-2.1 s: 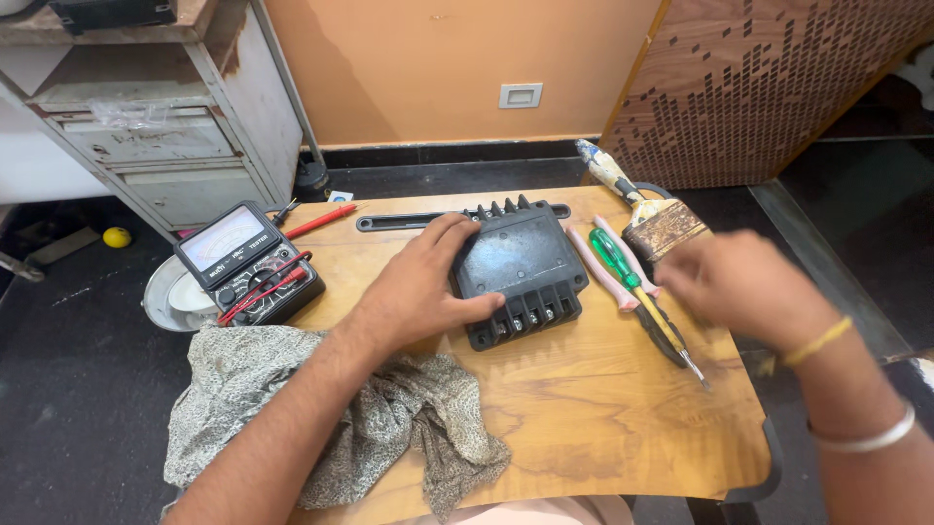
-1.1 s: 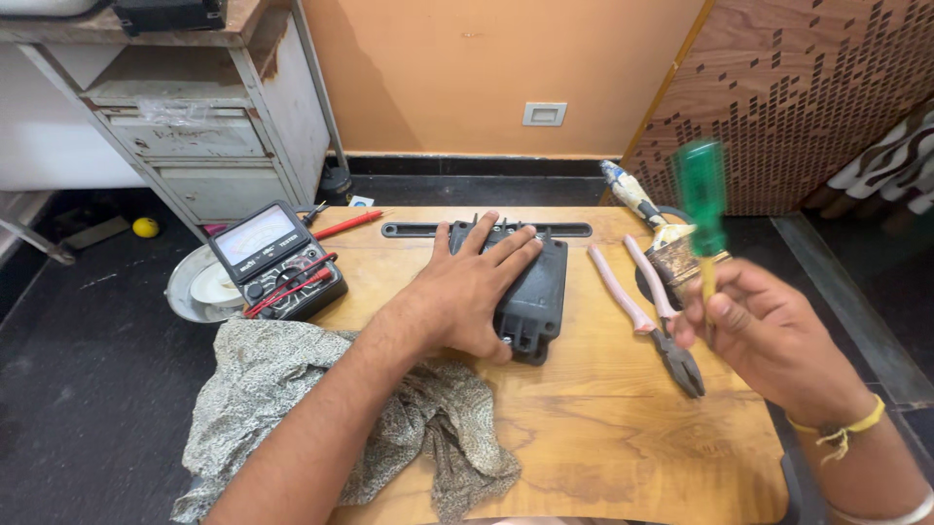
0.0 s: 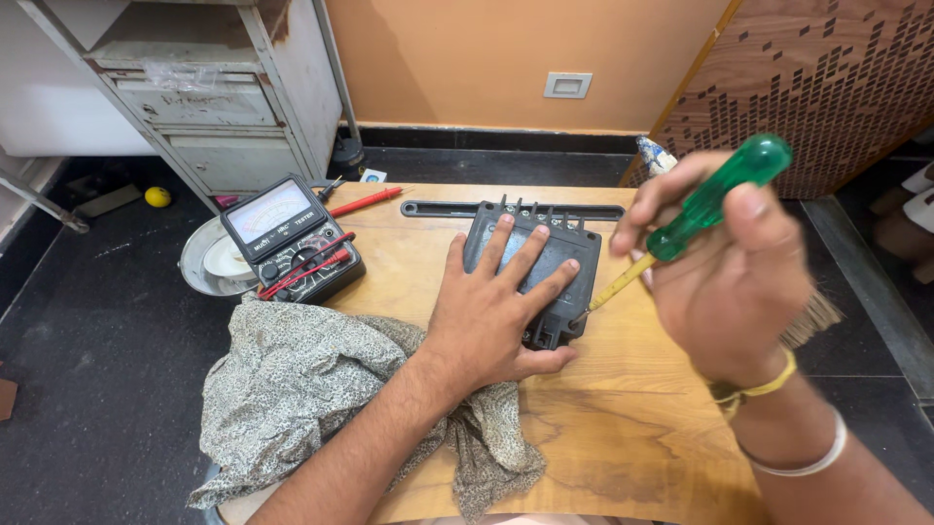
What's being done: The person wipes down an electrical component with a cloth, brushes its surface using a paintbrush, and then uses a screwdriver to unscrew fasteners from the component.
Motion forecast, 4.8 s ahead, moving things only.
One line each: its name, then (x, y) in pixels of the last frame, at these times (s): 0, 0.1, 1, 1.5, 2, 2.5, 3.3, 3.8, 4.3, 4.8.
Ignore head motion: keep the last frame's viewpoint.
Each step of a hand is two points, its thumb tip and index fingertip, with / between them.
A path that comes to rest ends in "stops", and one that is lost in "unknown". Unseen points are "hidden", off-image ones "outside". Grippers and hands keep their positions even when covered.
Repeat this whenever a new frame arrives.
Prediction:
green-handled screwdriver with yellow shaft: (665, 245) (671, 246) (651, 262) (649, 276) (629, 284) (670, 265) (641, 272) (650, 277) (648, 275) (629, 274)
left hand: (571, 358)/(573, 264) (569, 357)/(572, 265) (569, 359)/(572, 267) (561, 354)/(580, 268) (558, 360)/(580, 272) (560, 357)/(583, 267) (635, 326)/(623, 264) (645, 316)/(639, 292) (619, 299)/(634, 288) (616, 309)/(624, 294)
right hand: (760, 181)/(677, 204) (785, 157)/(708, 171) (748, 180)/(702, 175) (739, 135)/(690, 207) (659, 164)/(655, 241) (746, 140)/(751, 216) (675, 185)/(691, 187) (718, 253)/(706, 199) (800, 221)/(665, 216) (686, 211)/(678, 200)

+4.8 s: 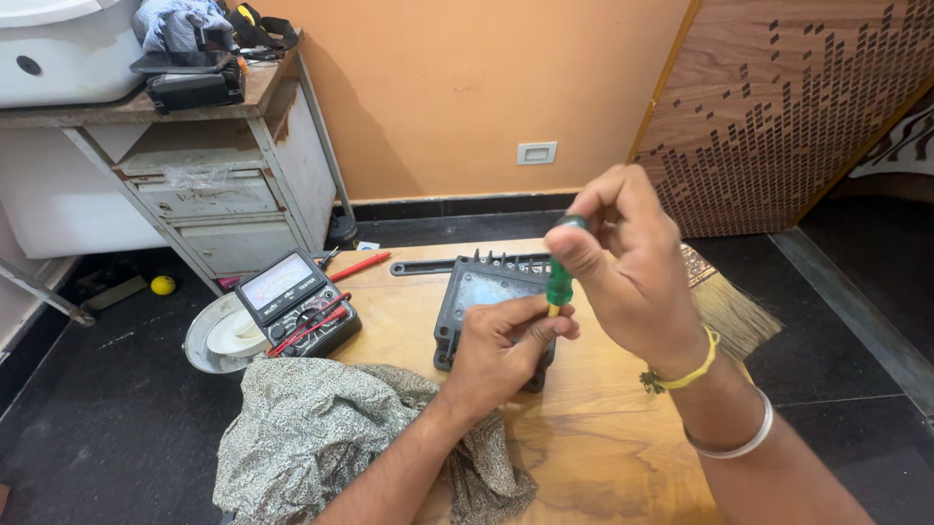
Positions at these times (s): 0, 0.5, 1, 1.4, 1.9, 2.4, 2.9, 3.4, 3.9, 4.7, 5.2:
green-handled screwdriver with yellow shaft: (559, 289) (565, 289) (582, 301) (582, 304) (574, 302) (578, 297) (575, 292) (571, 286) (565, 284) (574, 282) (564, 294)
left hand: (564, 322)/(571, 310) (568, 323)/(585, 312) (576, 331)/(583, 307) (583, 330)/(574, 311) (583, 316)/(567, 321) (582, 316)/(575, 300) (580, 317)/(574, 298) (586, 320)/(575, 304) (564, 311)/(572, 301) (580, 321)/(564, 303) (545, 393)/(536, 268)
right hand: (559, 233)/(572, 228) (582, 262)/(547, 222) (612, 197)/(608, 264) (628, 184)/(615, 263) (583, 198)/(571, 264) (563, 201)/(576, 249) (585, 180)/(587, 232) (544, 266)/(582, 224) (592, 244)/(561, 199) (564, 252)/(582, 204) (599, 252)/(551, 239)

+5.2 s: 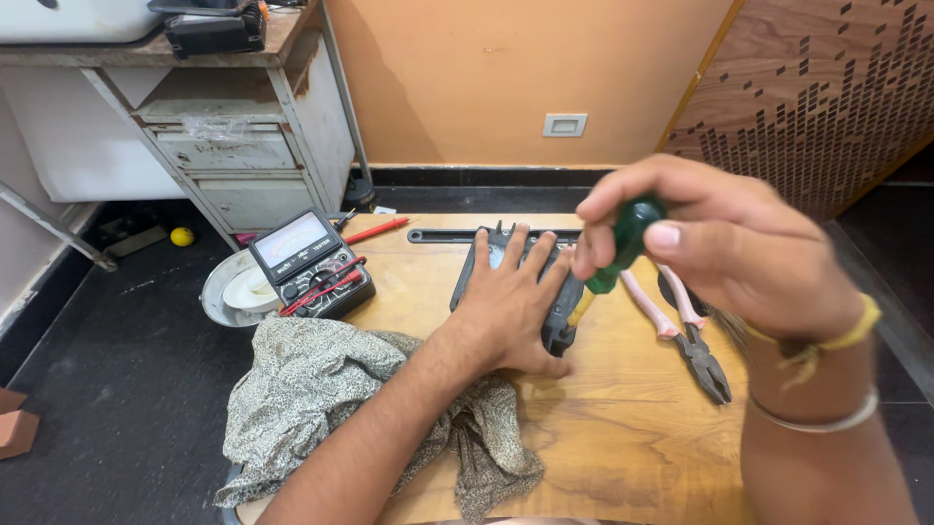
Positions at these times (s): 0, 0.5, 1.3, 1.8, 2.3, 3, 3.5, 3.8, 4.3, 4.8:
black electrical component with terminals: (518, 290) (524, 289) (542, 302) (535, 297) (533, 298) (528, 296) stops
green-handled screwdriver with yellow shaft: (604, 274) (736, 196) (691, 237) (629, 260) (606, 280) (581, 304) (589, 270) (578, 293) (600, 301) (590, 302)
left hand: (561, 377)/(563, 247) (542, 361)/(564, 262) (509, 368)/(595, 299) (527, 383)/(564, 269) (545, 389)/(571, 276) (570, 376)/(570, 272) (577, 321)/(580, 307) (579, 340)/(590, 335) (580, 341)/(598, 326) (582, 350)/(573, 327)
right hand: (650, 230)/(595, 213) (868, 86)/(824, 146) (806, 103)/(781, 173) (693, 146)/(705, 218) (668, 165)/(634, 237) (608, 273)/(658, 277) (634, 137)/(616, 212) (588, 188)/(609, 271) (694, 206)/(696, 260) (646, 169)/(657, 262)

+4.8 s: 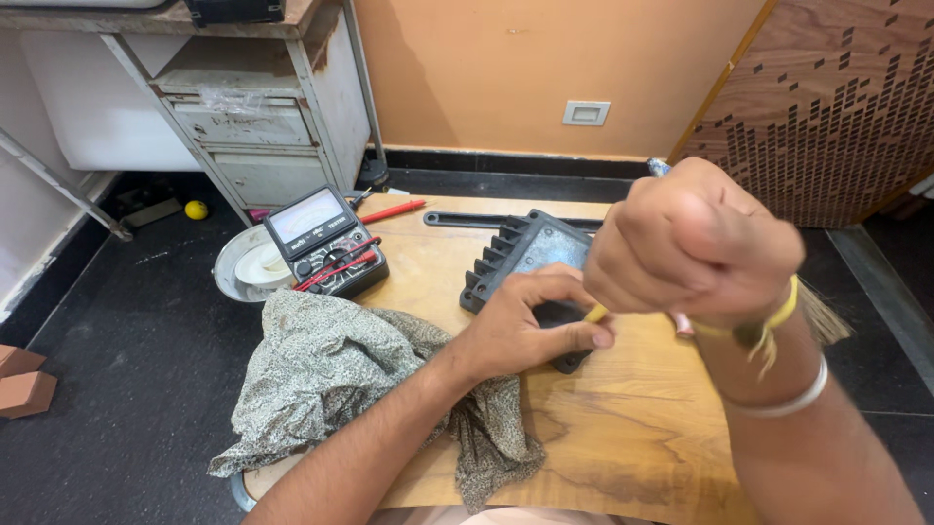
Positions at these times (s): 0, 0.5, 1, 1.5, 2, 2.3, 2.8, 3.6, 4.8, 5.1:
green-handled screwdriver with yellow shaft: (616, 293) (609, 269) (626, 280) (621, 268) (617, 264) (612, 265) (559, 264) (604, 259) (664, 246) (636, 253)
left hand: (601, 343)/(593, 319) (602, 335)/(597, 314) (603, 337)/(603, 316) (601, 328)/(610, 313) (592, 327)/(610, 303) (610, 336)/(593, 312) (597, 296)/(585, 289) (619, 329)/(584, 304) (568, 376)/(594, 281) (575, 368)/(594, 289)
right hand: (696, 149)/(697, 252) (620, 210)/(659, 171) (609, 255)/(640, 189) (637, 244)/(634, 155) (659, 225)/(640, 136) (611, 233)/(650, 156) (521, 272)/(568, 188) (601, 231)/(601, 167) (722, 164)/(713, 161) (691, 179)/(676, 189)

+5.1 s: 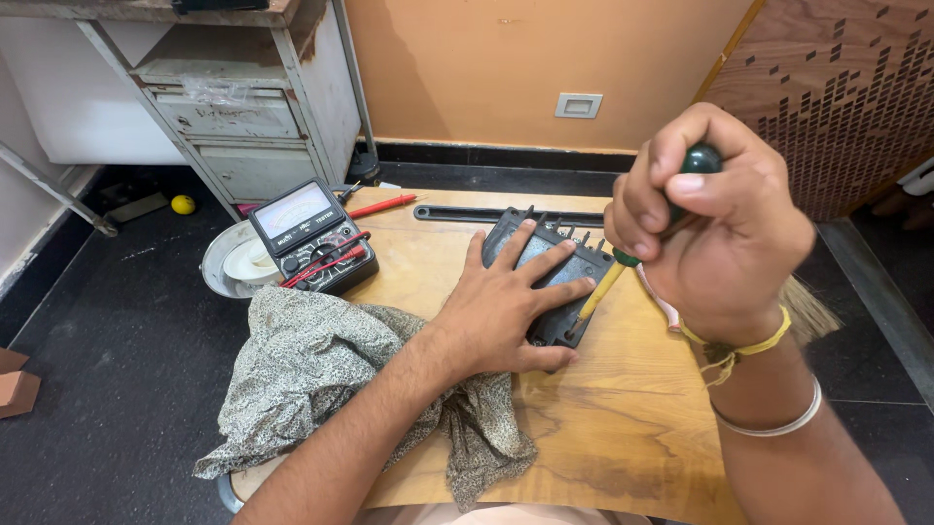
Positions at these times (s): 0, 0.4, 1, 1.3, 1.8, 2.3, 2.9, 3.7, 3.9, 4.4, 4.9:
green-handled screwdriver with yellow shaft: (630, 251) (633, 270) (594, 276) (612, 283) (621, 279) (622, 264) (632, 266) (629, 268) (637, 276) (631, 269) (639, 271)
left hand: (567, 365)/(586, 286) (565, 361)/(587, 287) (564, 362)/(576, 288) (558, 362)/(582, 286) (586, 315)/(600, 285) (613, 321)/(606, 294) (629, 314)/(613, 288) (620, 311)/(633, 294) (627, 321)/(619, 296) (628, 310)/(621, 291) (631, 309)/(617, 284)
right hand: (688, 174)/(672, 185) (725, 132)/(700, 238) (613, 168)/(650, 243) (663, 196)/(709, 223) (693, 87)/(662, 180) (622, 189)/(687, 175) (640, 225)/(684, 173) (646, 256)/(623, 184) (653, 248)/(655, 163) (644, 241)/(645, 187) (642, 231)/(648, 172)

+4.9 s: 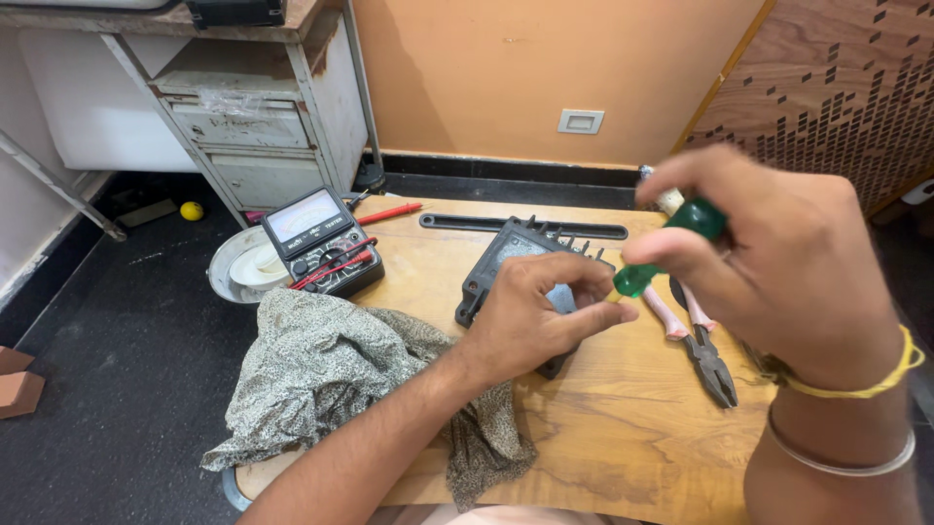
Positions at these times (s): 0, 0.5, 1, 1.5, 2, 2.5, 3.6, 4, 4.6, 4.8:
black electrical component with terminals: (533, 293) (533, 293) (550, 301) (563, 287) (559, 290) (553, 289) stops
green-handled screwdriver with yellow shaft: (638, 276) (634, 266) (800, 229) (740, 244) (655, 265) (630, 269) (620, 269) (615, 273) (618, 272) (630, 271)
left hand: (630, 312)/(618, 288) (637, 312)/(604, 294) (561, 355)/(537, 238) (495, 343)/(586, 301) (556, 373)/(587, 290) (566, 376)/(589, 289) (601, 298)/(622, 286) (631, 315)/(611, 292) (634, 321)/(632, 282) (626, 322)/(626, 302)
right hand: (641, 236)/(646, 182) (636, 218)/(615, 159) outside/(892, 103) (889, 125)/(840, 176) (745, 148)/(701, 161) (706, 136)/(651, 207) (636, 237)/(625, 206) (626, 246)/(676, 200) (670, 258)/(639, 230) (675, 266)/(645, 218)

